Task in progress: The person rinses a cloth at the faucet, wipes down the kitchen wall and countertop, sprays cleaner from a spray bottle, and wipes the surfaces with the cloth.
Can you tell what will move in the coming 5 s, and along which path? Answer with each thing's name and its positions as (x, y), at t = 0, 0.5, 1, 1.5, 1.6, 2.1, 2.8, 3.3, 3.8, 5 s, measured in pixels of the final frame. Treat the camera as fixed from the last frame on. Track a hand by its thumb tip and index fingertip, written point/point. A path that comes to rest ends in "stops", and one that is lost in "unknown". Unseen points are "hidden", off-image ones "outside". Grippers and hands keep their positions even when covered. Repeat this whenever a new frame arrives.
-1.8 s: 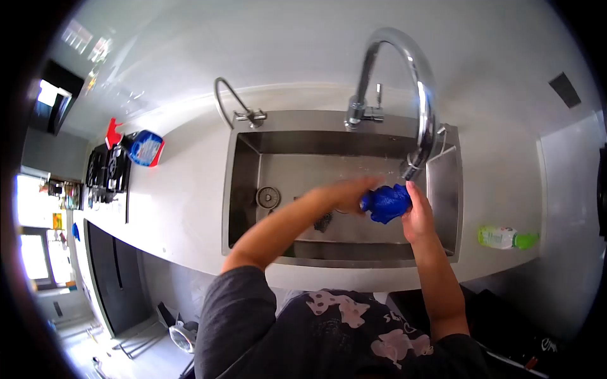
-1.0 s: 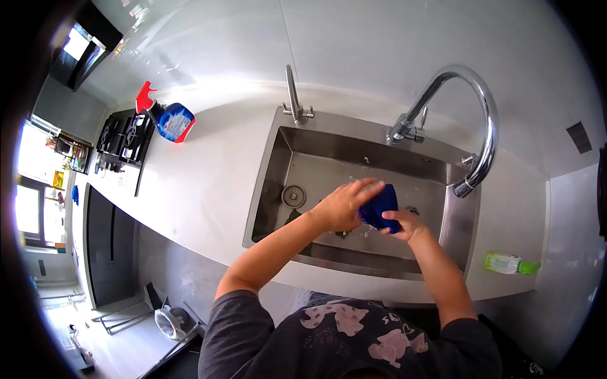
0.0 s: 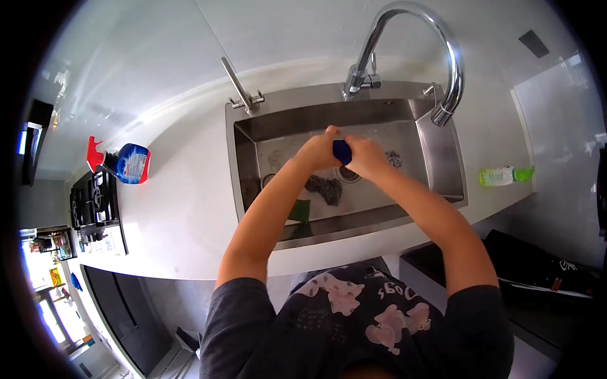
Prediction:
blue cloth: (341, 152) (356, 172) (343, 174) (359, 179) (345, 185) (248, 219) (196, 239) (187, 148) (211, 228) (161, 101)
left hand: (338, 168)/(340, 141) (345, 164)/(364, 153) (336, 176)/(335, 164) (353, 201)/(346, 166) (342, 201)/(331, 167) (224, 217)/(228, 193) (168, 259)/(164, 235) (170, 258)/(168, 245) (153, 250)/(150, 239) (160, 214)/(158, 206)
right hand: (341, 157)/(346, 144) (352, 196)/(351, 183) (339, 190)/(338, 163) (356, 192)/(357, 162) (350, 200)/(353, 178) (275, 225)/(279, 228) (213, 204)/(219, 199) (177, 145)/(177, 130) (220, 243)/(201, 235) (167, 104)/(162, 107)

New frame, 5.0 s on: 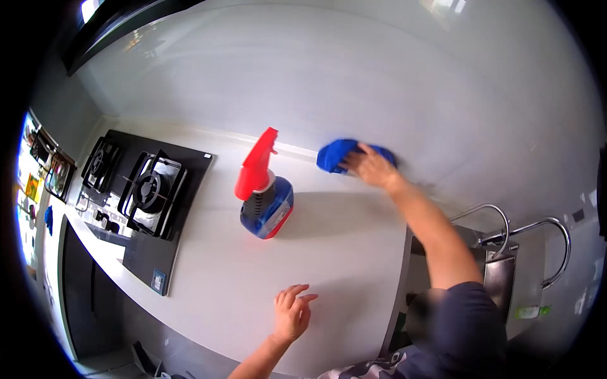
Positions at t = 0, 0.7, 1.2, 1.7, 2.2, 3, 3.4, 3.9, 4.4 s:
blue cloth: (345, 155) (353, 165) (368, 130) (399, 129) (509, 60) hidden (515, 58) (565, 113) hidden
left hand: (303, 303)/(314, 296) (299, 301)/(300, 283) (299, 299)/(298, 281) (301, 302)/(300, 283) (304, 301)/(298, 280) (305, 301)/(298, 279) (303, 303)/(301, 281) (305, 301)/(299, 277) (307, 297)/(302, 275)
right hand: (354, 166)/(341, 162) (359, 186)/(348, 176) (385, 143)/(373, 134) (418, 145)/(410, 138) (514, 89)/(513, 73) unknown

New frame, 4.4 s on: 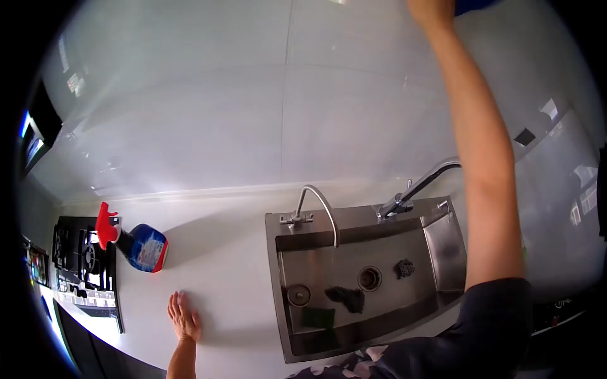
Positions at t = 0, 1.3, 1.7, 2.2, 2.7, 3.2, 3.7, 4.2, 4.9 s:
blue cloth: (471, 6) (351, 180) (352, 179) (384, 163) (273, 190) (272, 183) (261, 195) (310, 195) (392, 198)
left hand: (194, 312)/(182, 294) (193, 309)/(183, 294) (194, 309)/(183, 294) (193, 311)/(183, 294) (192, 311)/(182, 294) (190, 313)/(179, 294) (189, 311)/(182, 294) (191, 310)/(183, 294) (297, 291)/(297, 277)
right hand: outside (345, 173)/(349, 174) (362, 174)/(368, 165) (363, 155)/(361, 155) (274, 194)/(264, 192) (268, 181)/(260, 173) (266, 211)/(256, 205) (318, 216)/(309, 205) (373, 283)/(376, 265)

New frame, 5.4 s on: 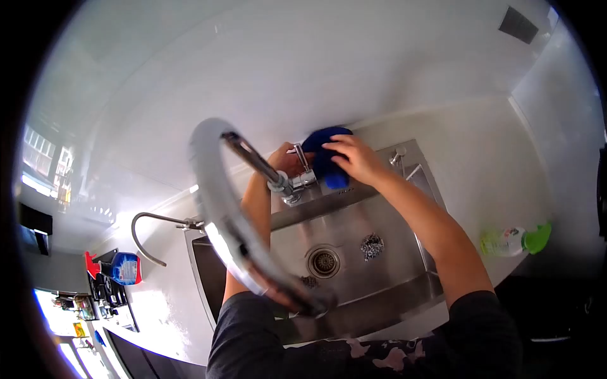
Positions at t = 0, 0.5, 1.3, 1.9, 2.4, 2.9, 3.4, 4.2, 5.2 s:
blue cloth: (327, 153) (333, 164) (352, 168) (456, 121) (385, 143) (355, 184) (349, 167) (426, 164) (441, 192)
left hand: (296, 146)/(315, 157) (251, 242)/(254, 234) (311, 322)/(314, 317) (332, 315)/(335, 311) (317, 326)/(321, 320) (313, 333)/(316, 327) (318, 338)/(322, 333) (331, 334)/(337, 329) (328, 344)/(335, 339)
right hand: (335, 158)/(326, 145) (317, 188)/(313, 177) (352, 175)/(342, 165) (442, 121)/(451, 115) (383, 138)/(379, 135) (368, 174)/(369, 179) (327, 187)/(323, 167) (416, 137)/(414, 121) (439, 178)/(451, 166)

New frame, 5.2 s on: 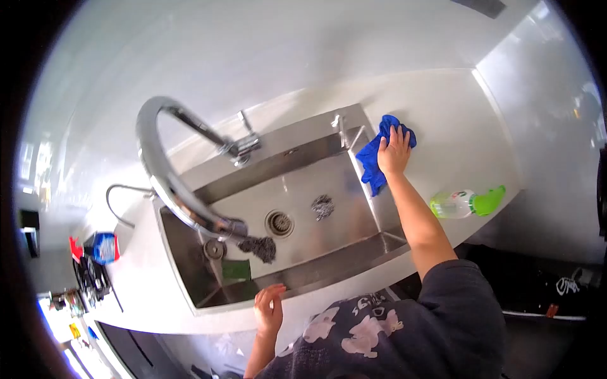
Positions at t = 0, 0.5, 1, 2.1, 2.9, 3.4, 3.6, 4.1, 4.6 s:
blue cloth: (382, 152) (325, 213) (265, 227) (280, 230) (286, 228) (284, 254) (276, 244) (271, 241) (271, 231)
chrome faucet lever: (246, 122) (243, 125) hidden (235, 148) (235, 148) (235, 148) (235, 148) (235, 148) hidden
left hand: (276, 296)/(282, 291) (257, 152)/(236, 131) (269, 171)/(271, 158) (264, 206)/(294, 200) (262, 215)/(285, 209) (268, 229)/(270, 221) (259, 227)/(257, 217) (258, 205)/(283, 210) (264, 216)/(276, 211)
right hand: (383, 139)/(396, 129) (337, 204)/(337, 197) (273, 208)/(271, 207) (259, 239)/(266, 223) (271, 208)/(275, 198) (288, 240)/(278, 220) (288, 236)/(280, 224) (253, 267)/(259, 253) (262, 226)/(273, 216)

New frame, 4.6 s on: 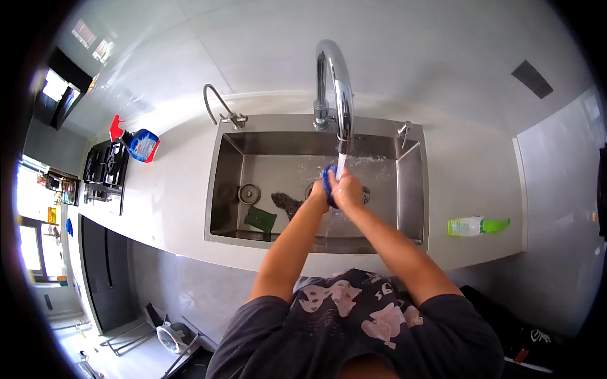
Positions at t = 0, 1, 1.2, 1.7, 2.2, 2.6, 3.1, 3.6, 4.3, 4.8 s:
blue cloth: (329, 184) (332, 192) (324, 196) (332, 194) (338, 192) (327, 172) (352, 191) (374, 196) (362, 186) (367, 195)
left hand: (328, 171)/(336, 173) (321, 178)/(341, 186) (325, 177)/(337, 179) (327, 177)/(335, 183) (347, 124)/(350, 118) (347, 111)/(347, 99) (348, 206)/(355, 180) (351, 195)/(359, 177) (361, 192)/(363, 170) (367, 214)/(372, 171)
right hand: (329, 174)/(338, 172) (331, 181)/(335, 181) (312, 202)/(323, 190) (330, 176)/(338, 172) (338, 180)/(335, 183) (337, 178)/(334, 178) (370, 175)/(362, 176) (400, 186)/(368, 196) (363, 200)/(362, 184) (360, 205)/(363, 182)

